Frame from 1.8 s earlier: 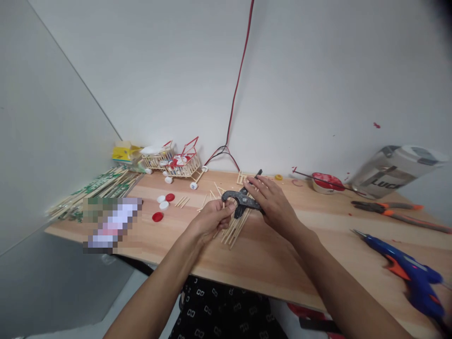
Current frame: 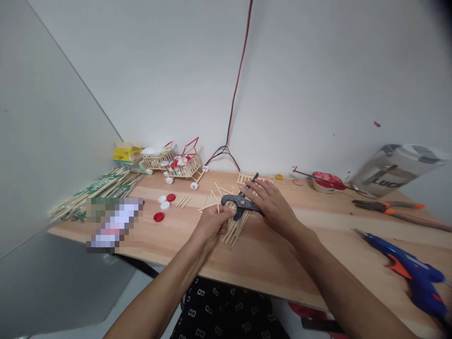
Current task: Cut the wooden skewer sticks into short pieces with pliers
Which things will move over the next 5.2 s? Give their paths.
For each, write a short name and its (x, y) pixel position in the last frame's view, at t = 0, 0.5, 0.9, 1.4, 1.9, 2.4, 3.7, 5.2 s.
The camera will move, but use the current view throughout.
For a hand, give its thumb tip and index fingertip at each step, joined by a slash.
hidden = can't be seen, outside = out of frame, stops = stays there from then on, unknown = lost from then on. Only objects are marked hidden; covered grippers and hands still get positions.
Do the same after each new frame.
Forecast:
black ratchet cutting pliers: (244, 202) (242, 206) (248, 196) (273, 182) (258, 188) (273, 184) (250, 195) (249, 198)
short wooden skewer piece: (218, 208) (216, 204) (214, 201) (229, 192) (233, 188) (254, 195) (239, 186) (239, 188)
left hand: (238, 210)/(229, 215) (230, 216)/(232, 221) (214, 204)/(216, 212) (233, 196)/(231, 200) (233, 194)/(233, 193) (252, 200)/(255, 198) (239, 189)/(242, 190) (237, 193)/(237, 193)
right hand: (264, 203)/(242, 188) (258, 204)/(239, 192) (267, 201)/(249, 186) (266, 191)/(261, 184) (256, 198)/(247, 197) (260, 194)/(256, 188) (255, 199)/(242, 203) (252, 203)/(247, 217)

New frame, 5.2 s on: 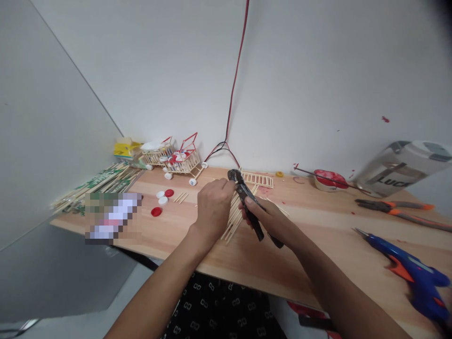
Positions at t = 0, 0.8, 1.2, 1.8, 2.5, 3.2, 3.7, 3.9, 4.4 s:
left hand: (233, 190)/(234, 190) (232, 194)/(229, 184) (225, 191)/(234, 185) stops
right hand: (247, 199)/(243, 214) (247, 197)/(251, 209) (244, 201)/(251, 210) (242, 202)/(248, 214) (245, 200)/(239, 210) (242, 202)/(248, 216) (242, 201)/(245, 219) (242, 200)/(241, 212) (242, 199)/(242, 216)

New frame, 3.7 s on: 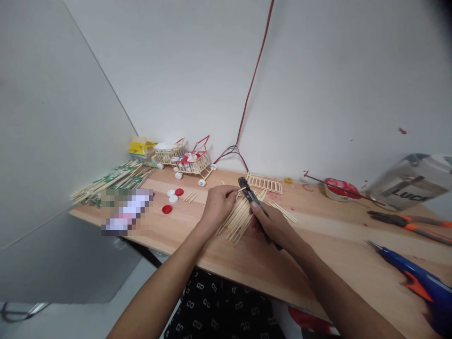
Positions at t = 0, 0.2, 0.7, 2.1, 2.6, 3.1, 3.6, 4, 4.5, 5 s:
black ratchet cutting pliers: (251, 198) (252, 198) (251, 198) (271, 187) (256, 190) (255, 192) (279, 185) (273, 187) stops
short wooden skewer piece: (241, 190) (242, 189) (241, 189) (268, 172) (245, 178) (244, 182) hidden hidden hidden hidden
left hand: (235, 194)/(245, 191) (236, 194)/(246, 194) (236, 192)/(243, 196) (258, 221)/(259, 213) (241, 184)/(241, 188) (236, 188)/(239, 193) (195, 189)/(197, 192) (183, 196)/(185, 198) stops
right hand: (253, 204)/(255, 221) (253, 203)/(251, 215) (253, 202)/(251, 219) (259, 194)/(260, 211) (251, 200)/(259, 217) (250, 202)/(262, 217) (272, 190)/(268, 203) (266, 192)/(264, 206) stops

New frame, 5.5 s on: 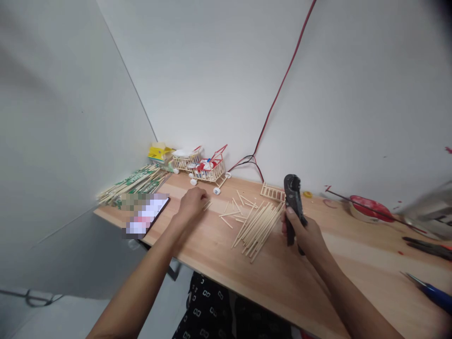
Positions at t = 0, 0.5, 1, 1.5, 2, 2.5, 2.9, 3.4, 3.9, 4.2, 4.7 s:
black ratchet cutting pliers: (293, 202) (296, 202) (291, 203) (293, 203) (292, 202) (296, 203) (306, 200) (301, 201) (299, 201) stops
short wooden skewer measuring piece: hidden hidden hidden (199, 202) (202, 197) (279, 216) (286, 219) (282, 221) stops
left hand: (206, 201)/(208, 202) (225, 206)/(226, 208) (198, 204)/(200, 203) (198, 205)/(200, 205) (200, 200)/(201, 200) (287, 222)/(276, 222) (284, 225)/(284, 227) (283, 226)/(284, 228) (283, 232)/(284, 231) (281, 230)/(282, 233) (276, 215)/(276, 225)
right hand: (288, 210)/(283, 222) (289, 209)/(285, 222) (286, 211)/(282, 224) (286, 211)/(282, 224) (284, 212)/(283, 227) (279, 214)/(283, 226) (287, 209)/(289, 220) (283, 210)/(286, 224) (282, 212)/(285, 225) stops

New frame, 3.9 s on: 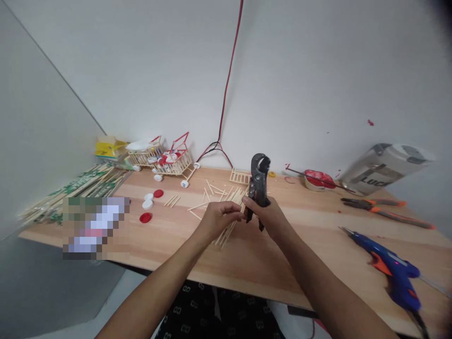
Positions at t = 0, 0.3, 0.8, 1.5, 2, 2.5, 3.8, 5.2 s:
black ratchet cutting pliers: (258, 185) (257, 185) (256, 186) (250, 188) (253, 188) (251, 187) (233, 209) (228, 211)
short wooden skewer piece: (242, 207) (242, 209) (241, 207) (237, 206) (238, 212) (237, 209) (213, 206) (210, 210)
short wooden skewer measuring piece: (244, 209) (243, 211) (243, 209) (241, 211) (240, 214) (239, 211) (216, 206) (212, 210)
left hand: (245, 217)/(246, 216) (244, 216)/(245, 218) (238, 202)/(240, 211) (244, 210)/(240, 213) (240, 222)/(238, 220) (243, 218)/(240, 214) (215, 215)/(212, 215) (213, 217)/(210, 217)
right hand: (243, 197)/(247, 210) (243, 198)/(247, 212) (243, 200)/(248, 209) (239, 202)/(245, 209) (239, 202)/(243, 212) (238, 203)/(242, 213) (240, 218)/(232, 227) (231, 221)/(246, 230)

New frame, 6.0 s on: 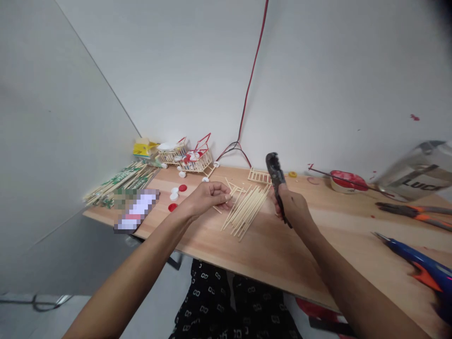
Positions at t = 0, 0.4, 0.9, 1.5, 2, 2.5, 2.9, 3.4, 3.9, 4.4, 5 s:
black ratchet cutting pliers: (277, 181) (269, 186) (264, 187) (263, 188) (264, 189) (270, 185) (274, 184) (273, 184) (273, 185) (273, 187) (266, 187)
short wooden skewer piece: (230, 195) (200, 187) (190, 192) hidden hidden hidden hidden hidden hidden hidden hidden
short wooden skewer measuring piece: (232, 195) (201, 188) hidden hidden hidden (257, 212) (259, 209) (260, 210) (261, 211) (261, 211) (254, 209)
short wooden skewer piece: (218, 209) (218, 209) (218, 209) (218, 209) (219, 209) (255, 213) (257, 208) (258, 209) (259, 210) (259, 210) (252, 207)
left hand: (234, 197)/(230, 196) (201, 189)/(198, 191) (187, 194)/(187, 195) (212, 201)/(211, 203) (213, 207)/(215, 211) (261, 207)/(259, 214) (261, 218)/(259, 217) (260, 217)/(261, 218) (264, 218)/(265, 221) (263, 218)/(263, 220) (254, 208)/(250, 212)
right hand: (278, 185)/(275, 204) (272, 187)/(265, 205) (268, 191)/(264, 208) (267, 191)/(262, 208) (268, 190)/(262, 208) (256, 198)/(258, 206) (259, 197)/(261, 207) (260, 197)/(261, 206) (260, 198)/(262, 207) (259, 199)/(263, 211) (257, 199)/(260, 210)

